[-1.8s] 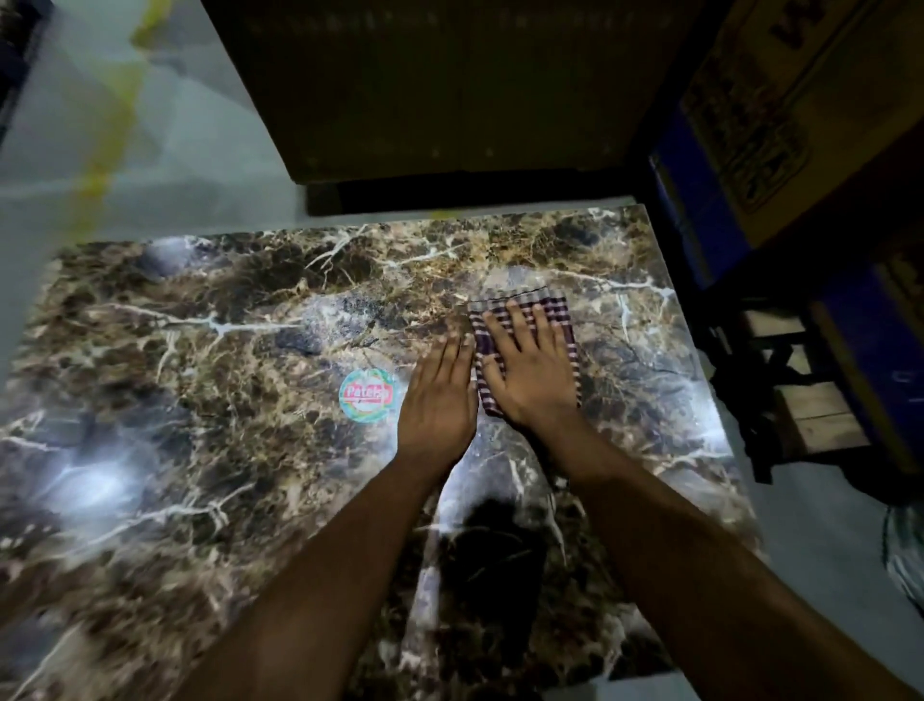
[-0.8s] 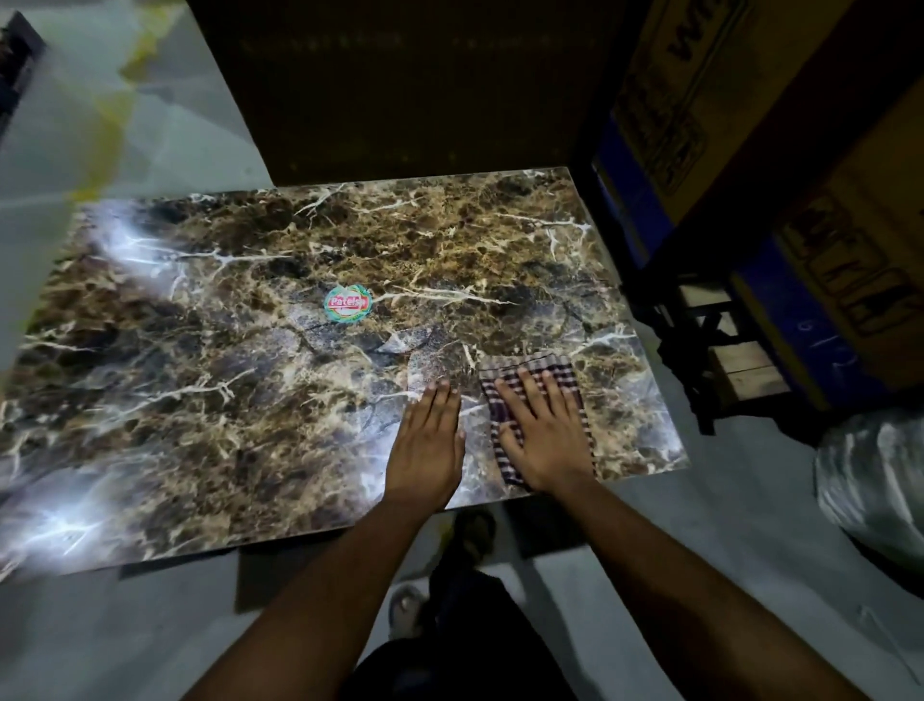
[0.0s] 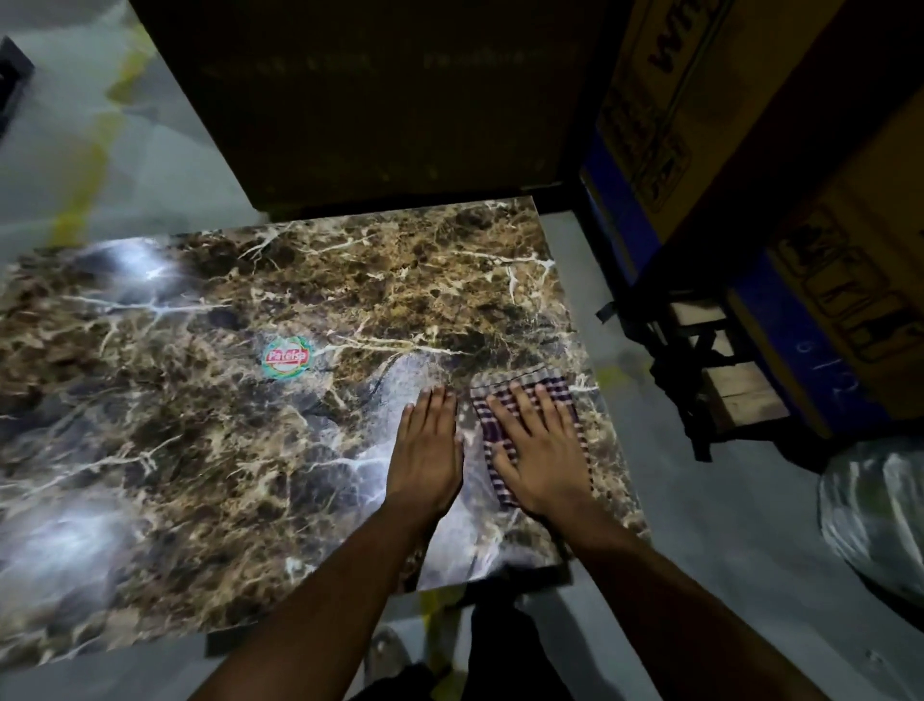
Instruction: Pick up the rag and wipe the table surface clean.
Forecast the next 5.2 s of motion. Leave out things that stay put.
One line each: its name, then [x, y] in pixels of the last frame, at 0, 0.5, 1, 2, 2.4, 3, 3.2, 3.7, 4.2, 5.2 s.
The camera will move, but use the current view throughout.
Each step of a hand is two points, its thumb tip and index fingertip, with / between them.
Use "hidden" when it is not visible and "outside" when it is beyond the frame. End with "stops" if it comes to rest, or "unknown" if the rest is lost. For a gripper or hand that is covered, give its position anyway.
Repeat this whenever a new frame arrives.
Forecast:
purple and white checkered rag: [530, 434] [519, 324] [493, 281] [528, 246] [561, 354] [584, 521] [495, 535] [257, 568] outside [10, 296]
left hand: [458, 429]/[447, 389] [458, 349]/[445, 319] [455, 288]/[441, 263] [498, 265]/[489, 241] [509, 368]/[500, 337] [472, 556]/[470, 510] [412, 559]/[404, 508] [169, 604]/[151, 564] outside outside
right hand: [499, 445]/[499, 396] [486, 331]/[490, 294] [465, 286]/[460, 253] [509, 256]/[504, 228] [542, 366]/[537, 326] [548, 534]/[548, 480] [462, 561]/[455, 505] [221, 618]/[208, 561] outside outside

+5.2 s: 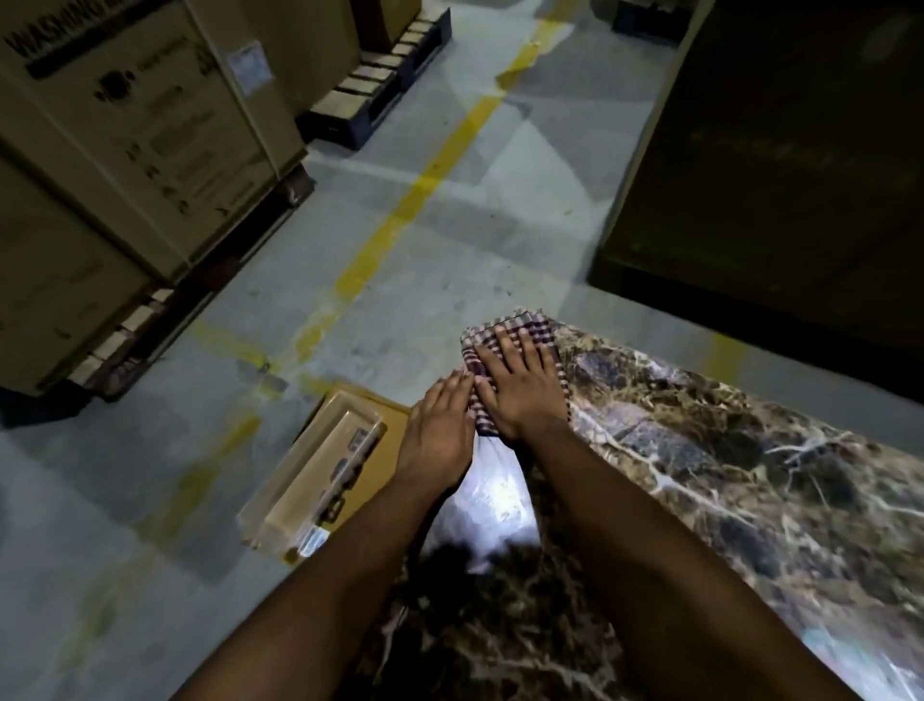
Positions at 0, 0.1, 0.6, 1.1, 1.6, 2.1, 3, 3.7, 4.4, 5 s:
purple and white checkered rag: [514, 370] [526, 346] [718, 427] outside outside outside hidden hidden hidden hidden
left hand: [467, 408]/[465, 370] [483, 394]/[480, 356] [621, 482]/[626, 436] [888, 604]/[880, 549] outside outside unknown
right hand: [481, 377]/[484, 343] [494, 351]/[498, 318] [676, 414]/[696, 378] outside outside outside unknown

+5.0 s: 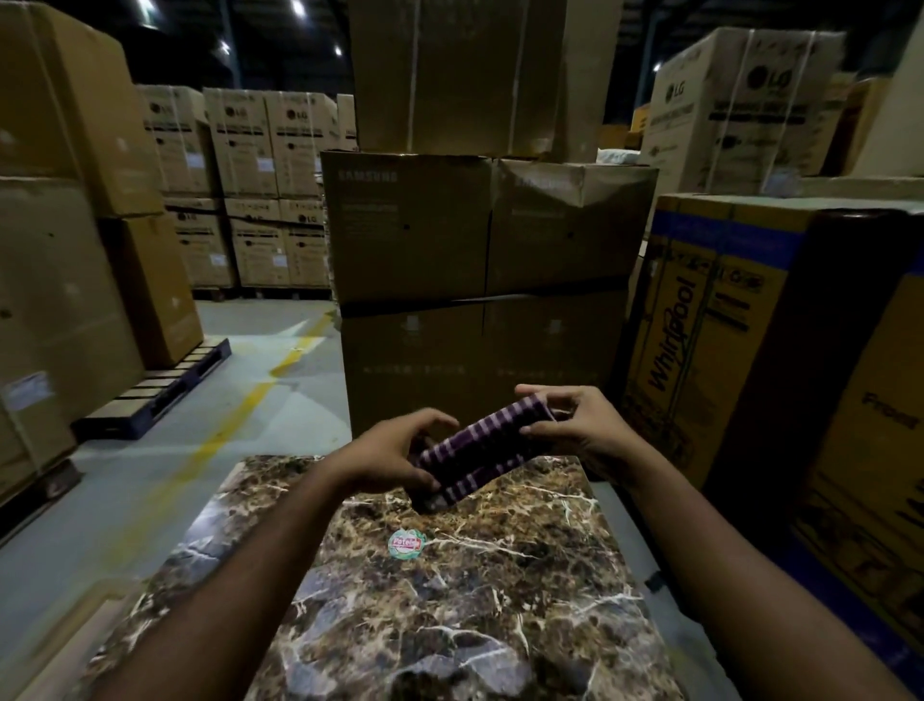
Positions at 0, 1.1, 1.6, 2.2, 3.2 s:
purple and white checkered rag: [484, 451] [392, 505] [165, 563] [42, 602] [57, 640]
left hand: [434, 486]/[456, 423] [404, 547]/[384, 503] [122, 627]/[115, 597] outside [32, 699]/[36, 689]
right hand: [523, 433]/[517, 402] [402, 458]/[403, 462] [202, 522]/[209, 518] [97, 564]/[102, 557] [97, 629]/[94, 633]

